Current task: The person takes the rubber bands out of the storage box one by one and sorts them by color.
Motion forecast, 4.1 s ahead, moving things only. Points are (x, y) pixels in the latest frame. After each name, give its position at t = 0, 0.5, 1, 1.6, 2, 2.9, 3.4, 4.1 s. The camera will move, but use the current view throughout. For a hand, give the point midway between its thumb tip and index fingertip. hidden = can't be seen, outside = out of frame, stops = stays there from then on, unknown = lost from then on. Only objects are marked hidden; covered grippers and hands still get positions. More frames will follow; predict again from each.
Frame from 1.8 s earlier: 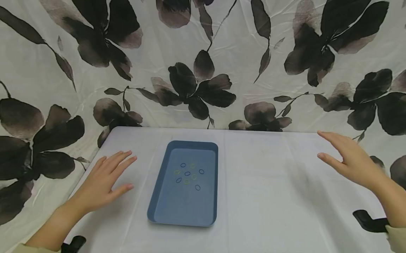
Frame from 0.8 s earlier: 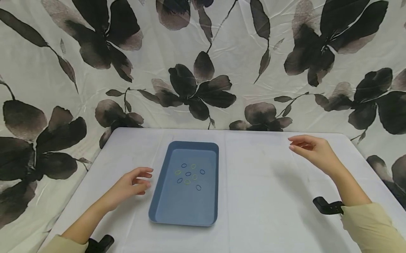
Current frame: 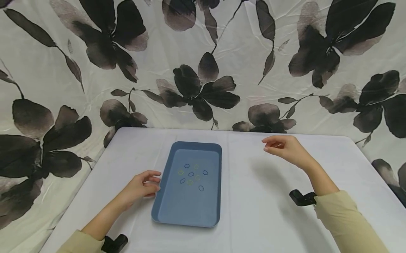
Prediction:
blue rubber band: (205, 172) (205, 172) (205, 172) (205, 172) (205, 172) (205, 174) (202, 170) (206, 159)
right hand: (256, 146) (236, 149) (214, 155) (202, 161) (197, 170) (201, 176) (199, 169) (202, 159)

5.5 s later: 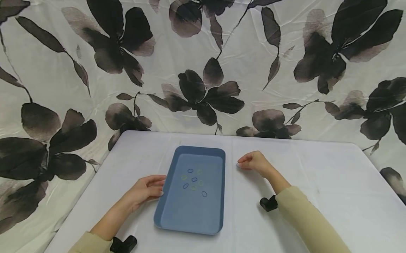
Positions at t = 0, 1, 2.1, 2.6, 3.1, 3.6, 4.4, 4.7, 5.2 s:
right hand: (232, 164) (231, 165) (229, 156) (213, 152) (199, 156) (191, 165) (195, 172) (196, 173) (195, 169)

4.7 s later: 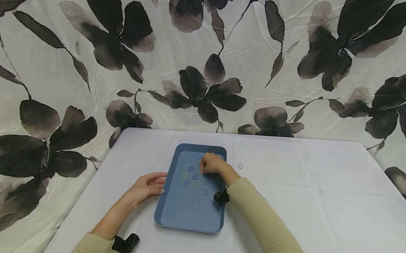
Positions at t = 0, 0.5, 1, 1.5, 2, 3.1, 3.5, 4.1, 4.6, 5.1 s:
yellow rubber band: (201, 171) (200, 168) (202, 162) (212, 159) (226, 163) (241, 181) stops
right hand: (196, 171) (196, 167) (196, 162) (207, 158) (220, 162) (235, 179) (235, 180) (237, 175) (227, 166) (214, 168)

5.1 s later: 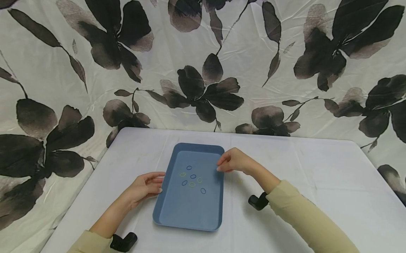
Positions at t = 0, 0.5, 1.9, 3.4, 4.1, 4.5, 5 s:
blue rubber band: (203, 190) (203, 190) (203, 192) (208, 176) (215, 172) (221, 169) (227, 166)
right hand: (212, 168) (202, 179) (201, 193) (203, 176) (210, 171) (215, 168) (222, 165)

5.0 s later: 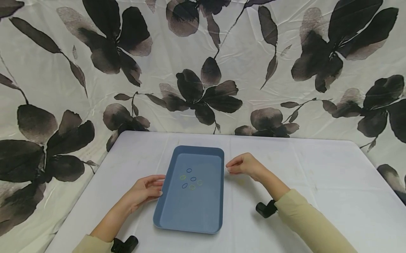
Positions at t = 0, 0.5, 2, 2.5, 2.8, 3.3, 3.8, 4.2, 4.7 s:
blue rubber band: (227, 168) (238, 164) (246, 166) stops
right hand: (221, 168) (231, 163) (239, 164) (241, 162) (237, 157) (215, 159) (200, 171) (195, 177) (195, 182)

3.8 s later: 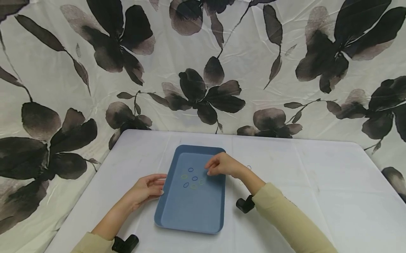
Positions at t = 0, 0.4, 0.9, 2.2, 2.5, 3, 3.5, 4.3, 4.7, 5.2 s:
yellow rubber band: (202, 182) (202, 182) (202, 182) (203, 181) (203, 177) (212, 172) (224, 170) (242, 175) (247, 179) (250, 183)
right hand: (201, 170) (196, 177) (197, 182) (199, 181) (200, 178) (207, 171) (220, 169) (238, 173) (243, 179) (244, 182)

